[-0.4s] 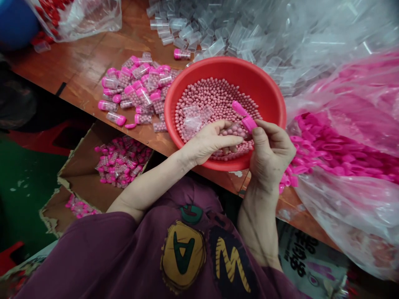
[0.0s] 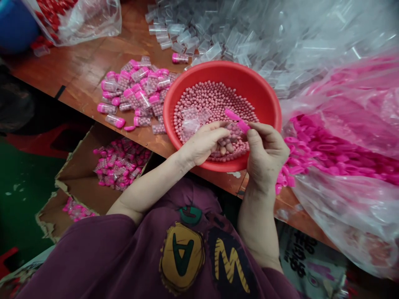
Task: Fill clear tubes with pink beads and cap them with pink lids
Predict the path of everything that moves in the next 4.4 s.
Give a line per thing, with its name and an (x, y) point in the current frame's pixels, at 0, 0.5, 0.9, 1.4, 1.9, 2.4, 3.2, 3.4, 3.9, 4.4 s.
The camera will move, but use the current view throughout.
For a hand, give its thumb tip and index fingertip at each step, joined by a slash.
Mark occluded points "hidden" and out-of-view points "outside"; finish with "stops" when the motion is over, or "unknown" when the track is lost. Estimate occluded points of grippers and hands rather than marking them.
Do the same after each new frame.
clear plastic tube: (232, 133) (227, 135) (232, 132) (223, 131) (220, 130) (227, 147) (231, 135) (232, 139) (232, 140) (229, 139)
pink flip-top lid: (239, 122) (236, 124) (240, 121) (231, 121) (225, 119) (245, 135) (243, 128) (245, 132) (246, 134) (238, 131)
left hand: (232, 132)/(235, 128) (228, 129)/(237, 125) (232, 133)/(234, 122) (239, 129)/(233, 123) (231, 125)/(227, 120) (243, 138)/(241, 136) (244, 130)/(239, 125) (241, 127)/(242, 131) (242, 125)/(244, 137) (235, 123)/(233, 133)
right hand: (249, 129)/(249, 124) (244, 129)/(244, 124) (248, 126)/(248, 122) (240, 130)/(233, 127) (236, 130)/(230, 124) (262, 110)/(247, 107) (224, 146)/(258, 115) (246, 137)/(248, 124) (246, 137)/(248, 127) (217, 148)/(240, 118)

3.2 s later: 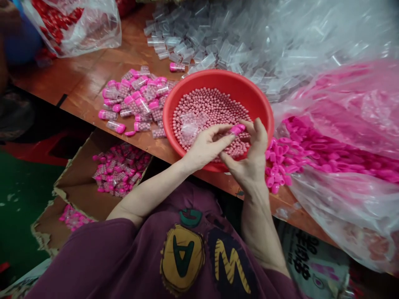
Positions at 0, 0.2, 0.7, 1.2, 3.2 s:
left hand: (238, 132)/(234, 127) (236, 129)/(237, 133) (236, 127)/(239, 138) (230, 126)/(229, 134) (198, 132)/(207, 134)
right hand: (221, 148)/(250, 118) (241, 138)/(243, 126) (241, 138)/(242, 129) (215, 149)/(234, 121) (206, 142)/(204, 137)

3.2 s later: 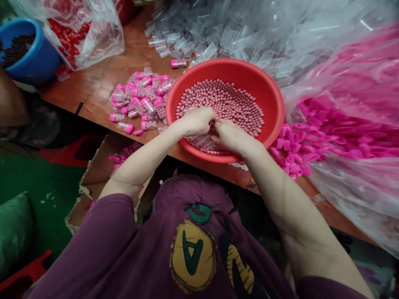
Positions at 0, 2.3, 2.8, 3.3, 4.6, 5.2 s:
clear plastic tube: (211, 125) (248, 123) (235, 127) (233, 127) (227, 132) (229, 133)
left hand: (204, 126)/(213, 127) (246, 135)/(254, 121) (228, 136)/(246, 121) (237, 124)/(239, 126) (231, 127)/(230, 133) (232, 125)/(230, 132)

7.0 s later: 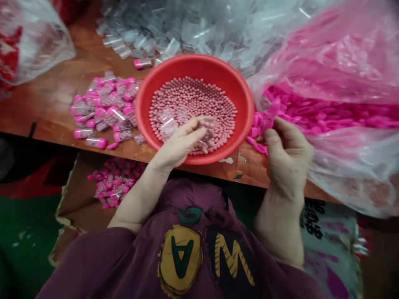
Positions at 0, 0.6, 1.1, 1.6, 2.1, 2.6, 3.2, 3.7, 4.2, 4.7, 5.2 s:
clear plastic tube: (206, 129) (204, 128) (205, 131) (203, 130) (200, 128) (204, 140) (201, 130) (205, 129) (207, 134) hidden hidden
pink flip-top lid: (271, 116) (206, 115) (207, 116) (206, 117) (203, 116) (214, 130) (208, 117) (210, 119) (211, 123) hidden hidden
left hand: (210, 126)/(214, 121) (208, 126)/(212, 123) (210, 124)/(210, 130) (210, 123)/(210, 128) (208, 125)/(208, 126) (226, 136)/(213, 141) (211, 116)/(206, 126) (212, 127)/(209, 119) (209, 125)/(217, 127) (130, 81)/(122, 68) (190, 105)/(188, 110)
right hand: (261, 131)/(264, 120) (215, 121)/(211, 118) (215, 123)/(210, 121) (213, 127)/(209, 123) (210, 128)/(204, 124) (219, 105)/(205, 107) (194, 140)/(206, 107) (200, 136)/(208, 109) (197, 137)/(205, 118) (194, 113)/(192, 110) (193, 113)/(192, 97)

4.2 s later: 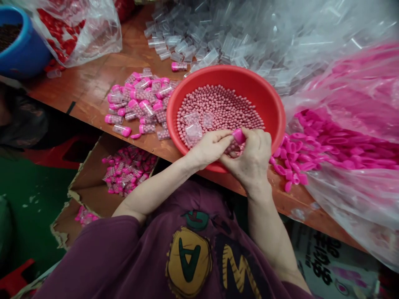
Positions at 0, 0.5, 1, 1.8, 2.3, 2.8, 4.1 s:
clear plastic tube: hidden hidden (221, 110) (223, 121) (219, 126) hidden (233, 142)
left hand: (237, 137)/(246, 140) (172, 82)/(166, 69) (219, 114)/(217, 118) (218, 126)/(218, 127) (216, 124)/(215, 124) unknown
right hand: (220, 146)/(234, 129) (220, 122)/(219, 118) (220, 121)/(222, 106) (247, 120)/(245, 111) (294, 170)/(287, 166) (270, 152)/(269, 151) (257, 133)/(249, 120)

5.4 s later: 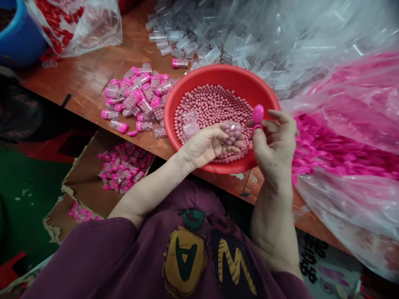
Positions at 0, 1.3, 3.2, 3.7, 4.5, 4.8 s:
clear plastic tube: (231, 133) (233, 135) (232, 150) (226, 138) (230, 144) (230, 147)
pink flip-top lid: (258, 119) (239, 122) (246, 139) (236, 127) (236, 134) (235, 138)
left hand: (230, 137)/(238, 128) (242, 130)/(238, 133) (255, 140)/(245, 142) (235, 125)/(233, 134) (236, 135)/(238, 141) (234, 137)/(235, 145)
right hand: (251, 128)/(265, 111) (245, 130)/(246, 123) unknown

